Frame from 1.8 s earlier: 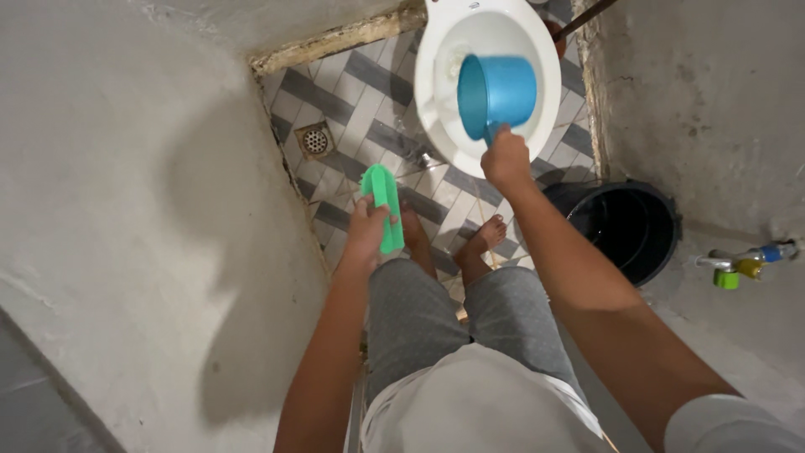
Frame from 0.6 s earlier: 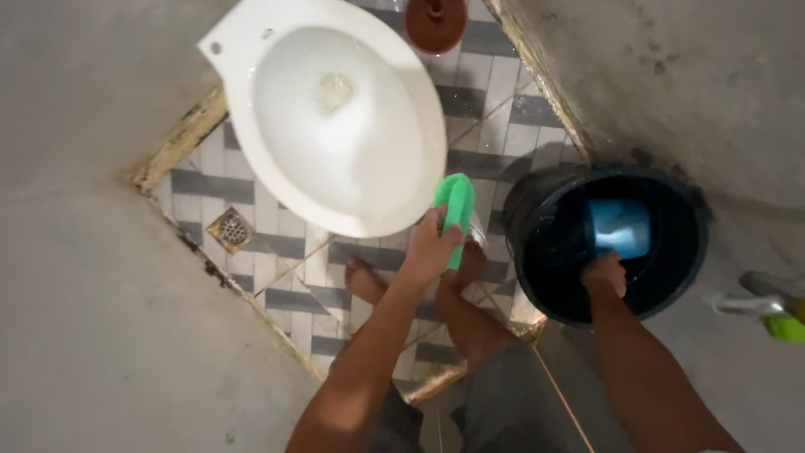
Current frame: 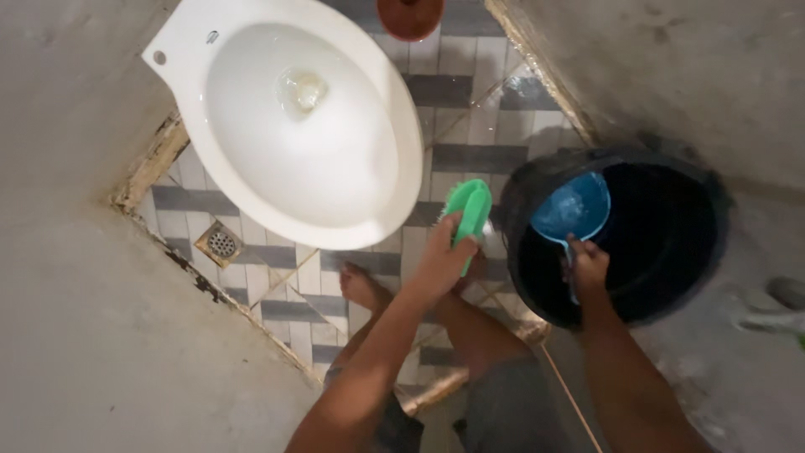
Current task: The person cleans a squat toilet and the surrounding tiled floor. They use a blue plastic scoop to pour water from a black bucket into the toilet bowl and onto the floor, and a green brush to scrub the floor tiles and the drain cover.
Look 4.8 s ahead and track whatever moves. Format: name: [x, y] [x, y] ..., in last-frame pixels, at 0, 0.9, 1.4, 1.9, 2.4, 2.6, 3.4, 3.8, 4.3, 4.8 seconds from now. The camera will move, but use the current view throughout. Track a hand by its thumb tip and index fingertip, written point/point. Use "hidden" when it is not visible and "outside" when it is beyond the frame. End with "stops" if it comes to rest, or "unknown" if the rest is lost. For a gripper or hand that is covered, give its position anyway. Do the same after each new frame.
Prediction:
blue plastic scoop: [571, 209] [435, 247] [440, 233] [454, 53] outside outside [539, 215] [613, 252] [579, 235] [579, 235]
green scrub brush: [469, 221] [272, 282] [211, 315] [194, 297] [142, 284] [135, 287] [257, 275] [354, 276] [377, 306] [203, 386]
left hand: [472, 240]/[460, 213] [270, 292]/[260, 260] [204, 325]/[210, 293] [185, 309]/[191, 275] [130, 293]/[143, 263] [124, 294]/[137, 266] [253, 281]/[259, 253] [346, 286]/[336, 259] [371, 323]/[366, 291] [210, 387]/[233, 350]
right hand: [569, 239]/[572, 251] [458, 317]/[478, 318] [441, 285]/[467, 299] [442, 132]/[446, 137] [267, 23]/outside [229, 93]/[235, 53] [505, 289]/[528, 265] [601, 284]/[596, 285] [468, 324]/[468, 302] [211, 425]/[212, 391]

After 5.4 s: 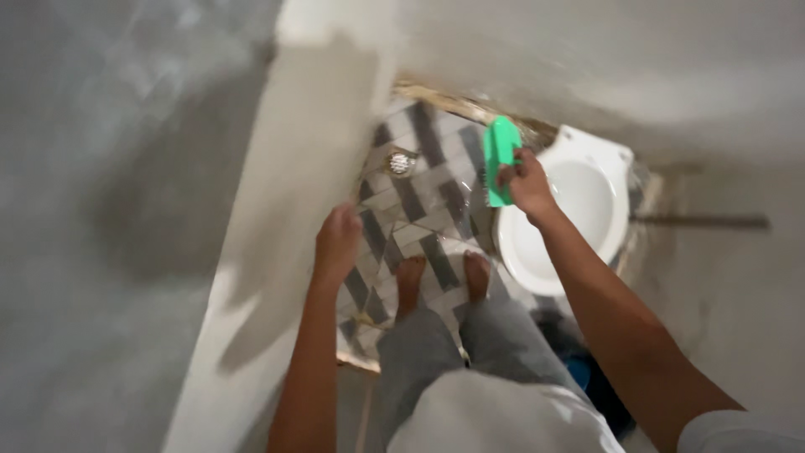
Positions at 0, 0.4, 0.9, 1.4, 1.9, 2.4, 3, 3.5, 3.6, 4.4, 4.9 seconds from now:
green scrub brush: [502, 161] [454, 181] [419, 209] [388, 199] [390, 211] [420, 221] [417, 212] [388, 167] [388, 177] [431, 178] [428, 182]
left hand: [356, 215]/[350, 201] [385, 302]/[382, 294] [385, 238]/[382, 231] [374, 224]/[373, 218] [373, 226]/[373, 220] [377, 224]/[377, 218] [382, 227]/[381, 222] [374, 228]/[375, 222] [373, 228]/[374, 222] [386, 228]/[386, 223] [389, 227]/[389, 223]
right hand: [504, 167]/[505, 158] [459, 187]/[459, 173] [420, 202]/[423, 210] [388, 200]/[393, 203] [391, 209]/[396, 212] [420, 219]/[426, 225] [418, 210]/[423, 216] [388, 164]/[394, 169] [388, 173]/[394, 179] [433, 173]/[435, 183] [429, 177]/[432, 186]

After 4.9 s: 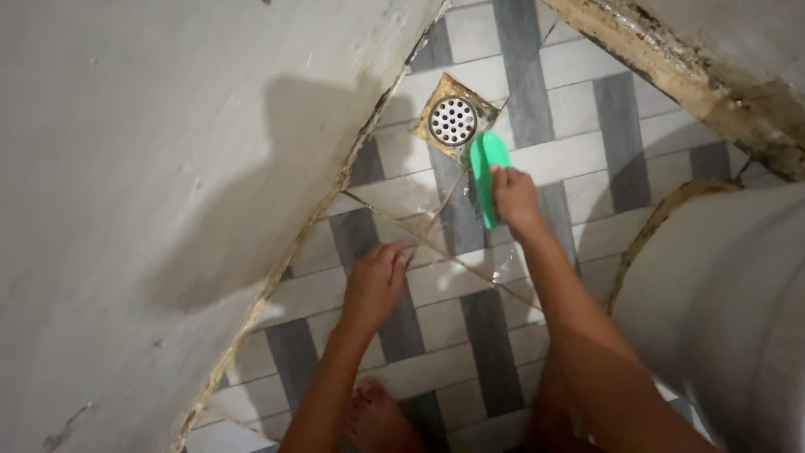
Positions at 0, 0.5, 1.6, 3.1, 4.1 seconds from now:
green scrub brush: [491, 177] [473, 189] [506, 224] [498, 192] [544, 219]
left hand: [402, 257]/[403, 246] [394, 265]/[398, 251] [411, 269]/[416, 253] [461, 268]/[467, 257] [456, 197]/[464, 190]
right hand: [496, 165]/[495, 187] [478, 180]/[478, 197] [516, 221]/[513, 231] [512, 190]/[503, 207] [553, 226]/[545, 228]

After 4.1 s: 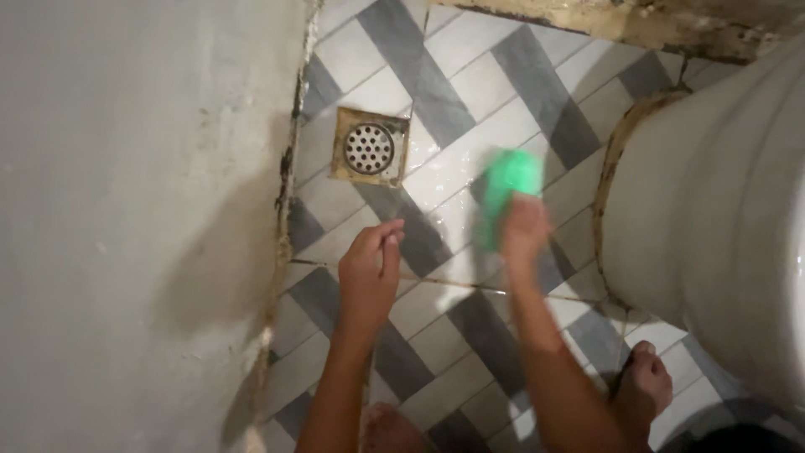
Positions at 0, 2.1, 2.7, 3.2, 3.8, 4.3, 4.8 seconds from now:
green scrub brush: [508, 196] [457, 147] [411, 159] [596, 141] [493, 137] [479, 61] [519, 146]
left hand: [392, 235]/[399, 223] [365, 283]/[370, 271] [382, 255]/[387, 244] [377, 253]/[380, 241] [379, 206]/[379, 193] [362, 229]/[363, 210] [367, 244]/[371, 227]
right hand: [519, 200]/[513, 203] [469, 147]/[459, 155] [414, 164]/[416, 173] [620, 130]/[604, 139] [506, 134]/[502, 141] [486, 43]/[486, 60] [536, 143]/[521, 160]

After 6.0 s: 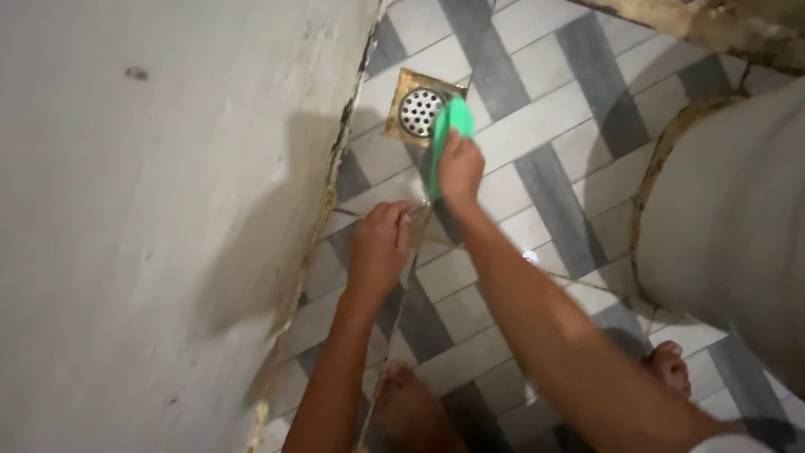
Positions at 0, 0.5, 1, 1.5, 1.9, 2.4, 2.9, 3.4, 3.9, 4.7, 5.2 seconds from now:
green scrub brush: [449, 145] [431, 239] [508, 149] [449, 153] [646, 144] [571, 57] [465, 108] [592, 30] [416, 96] [482, 4] [448, 76]
left hand: [405, 218]/[408, 206] [398, 223]/[402, 213] [383, 227]/[386, 216] [419, 217]/[422, 205] [415, 203]/[419, 191] [411, 168]/[414, 157] [418, 179]/[420, 165] [391, 160]/[392, 142] [395, 161]/[397, 144] [381, 169]/[382, 151] [383, 180]/[385, 162]
right hand: [454, 128]/[452, 145] [429, 247]/[442, 245] [524, 150]/[523, 151] [455, 142]/[451, 158] [653, 121]/[638, 129] [583, 34]/[576, 57] [478, 102]/[481, 104] [609, 9]/outside [418, 104]/[414, 79] outside [450, 63]/[449, 43]

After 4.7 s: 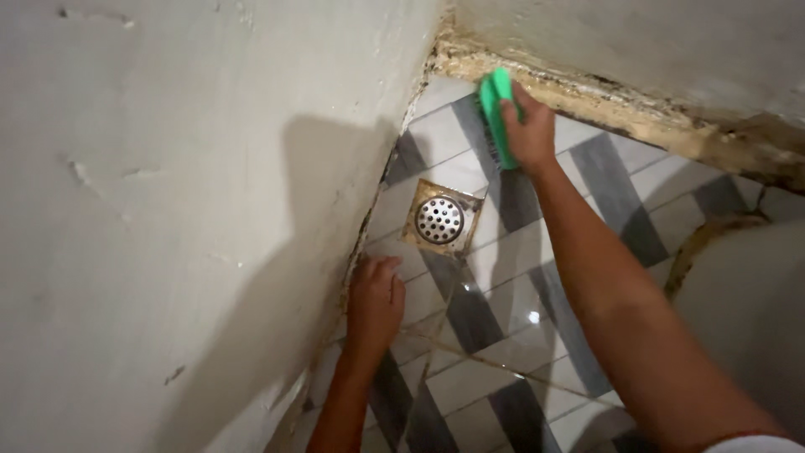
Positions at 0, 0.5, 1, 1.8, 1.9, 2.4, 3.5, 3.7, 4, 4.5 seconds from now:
green scrub brush: [498, 117] [464, 187] [478, 238] [440, 313] [436, 339] [420, 267] [444, 254] [524, 275] [612, 343] [528, 266]
left hand: [396, 278]/[397, 261] [398, 293]/[400, 275] [408, 324]/[411, 307] [385, 341]/[387, 326] [387, 337]/[387, 324] [383, 343]/[385, 327] [425, 345]/[431, 332] [423, 349]/[429, 337] [456, 351]/[464, 340] [446, 346]/[454, 333]
right hand: [504, 104]/[513, 82] [467, 177]/[466, 156] [486, 230]/[498, 213] [450, 334]/[449, 305] [439, 348]/[435, 319] [425, 290]/[417, 259] [450, 256]/[465, 232] [526, 275]/[542, 263] [626, 347]/[643, 337] [540, 265]/[547, 254]

